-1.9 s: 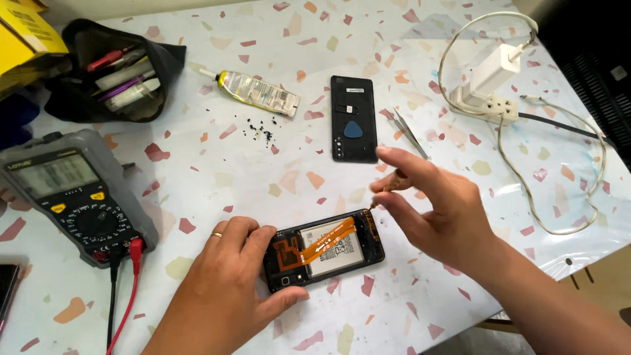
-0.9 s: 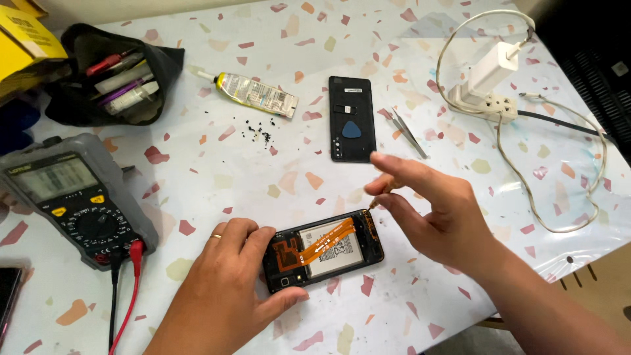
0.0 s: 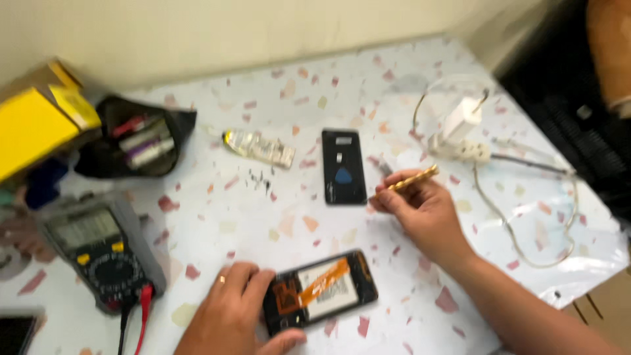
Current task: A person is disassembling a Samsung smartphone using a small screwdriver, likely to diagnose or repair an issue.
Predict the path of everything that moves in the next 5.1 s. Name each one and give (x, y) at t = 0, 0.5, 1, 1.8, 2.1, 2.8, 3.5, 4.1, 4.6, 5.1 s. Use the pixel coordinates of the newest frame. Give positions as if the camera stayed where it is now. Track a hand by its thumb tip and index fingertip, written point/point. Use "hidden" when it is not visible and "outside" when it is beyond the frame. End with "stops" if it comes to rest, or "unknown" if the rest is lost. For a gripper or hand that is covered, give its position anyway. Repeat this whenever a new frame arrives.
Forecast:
gold screwdriver: (406, 182) (398, 167) (396, 169) (421, 229) (426, 262) (427, 268) stops
left hand: (302, 333)/(273, 273) (266, 290)/(269, 269) (264, 289)/(269, 268) (302, 335)/(273, 276) stops
right hand: (383, 191)/(384, 185) (373, 177)/(375, 173) (372, 181)/(373, 176) (395, 241)/(398, 235) (404, 272)/(403, 265) (403, 281)/(404, 275) stops

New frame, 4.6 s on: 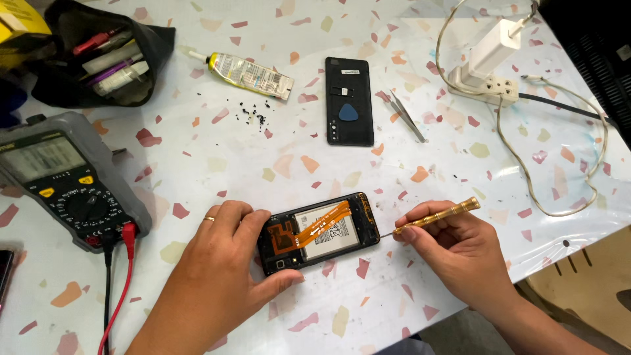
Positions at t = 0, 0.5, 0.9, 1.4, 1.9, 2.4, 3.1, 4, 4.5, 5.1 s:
gold screwdriver: (435, 218) (436, 221) (435, 226) (395, 235) (406, 235) (405, 235) (397, 236) (431, 193) stops
right hand: (406, 230)/(408, 221) (410, 233)/(411, 222) (409, 237)/(408, 225) (386, 247)/(415, 204) (410, 236)/(409, 202) (415, 237)/(403, 203) (394, 243)/(399, 220) (395, 156)/(396, 149) (346, 116)/(348, 104) (350, 111)/(349, 95)

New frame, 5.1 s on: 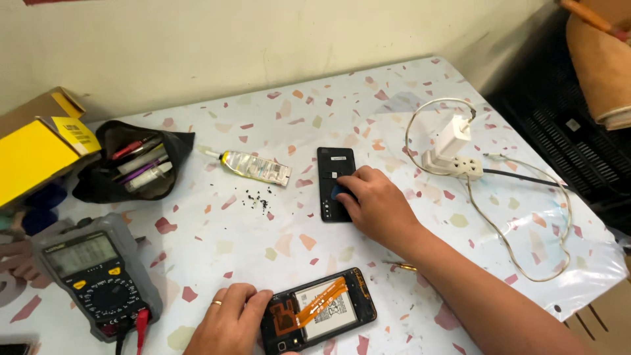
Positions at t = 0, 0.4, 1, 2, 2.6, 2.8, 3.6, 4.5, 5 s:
blue pry pick: (338, 192) (340, 188) (394, 244) stops
SIM card tray: (332, 175) (332, 175) (332, 175) (336, 175) (373, 244) stops
opened smartphone with orange flex cable: (318, 312) (318, 308) (318, 312) (317, 314) (318, 314) (317, 316) (305, 311) (300, 305) (301, 304)
left hand: (301, 350)/(267, 292) (263, 313)/(264, 290) outside/(270, 298) outside/(270, 293) outside/(269, 297) outside/(269, 297) (293, 351)/(269, 275) (276, 317)/(256, 280) (275, 314)/(255, 276)
right hand: (341, 195)/(340, 182) (342, 194)/(344, 183) (390, 227)/(383, 226) (341, 180)/(339, 180) (377, 244)/(371, 245) (383, 232)/(374, 229) (361, 182)/(361, 181) (346, 147)/(335, 148) (335, 138)/(330, 142)

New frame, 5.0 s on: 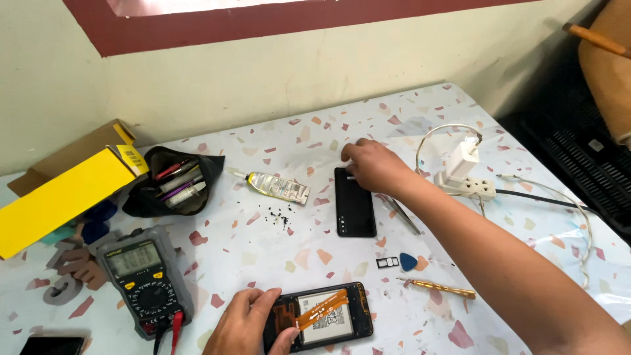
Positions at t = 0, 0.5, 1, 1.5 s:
black phone back cover: (354, 202) (355, 204) (324, 198) (275, 280)
opened smartphone with orange flex cable: (317, 317) (319, 319) (324, 328) (324, 328)
left hand: (293, 326)/(276, 289) (291, 329)/(274, 288) (298, 328)/(279, 281) (301, 274)/(295, 247)
right hand: (351, 162)/(346, 165) (335, 182)/(347, 162) (361, 184)/(357, 170) (328, 272)/(319, 252)

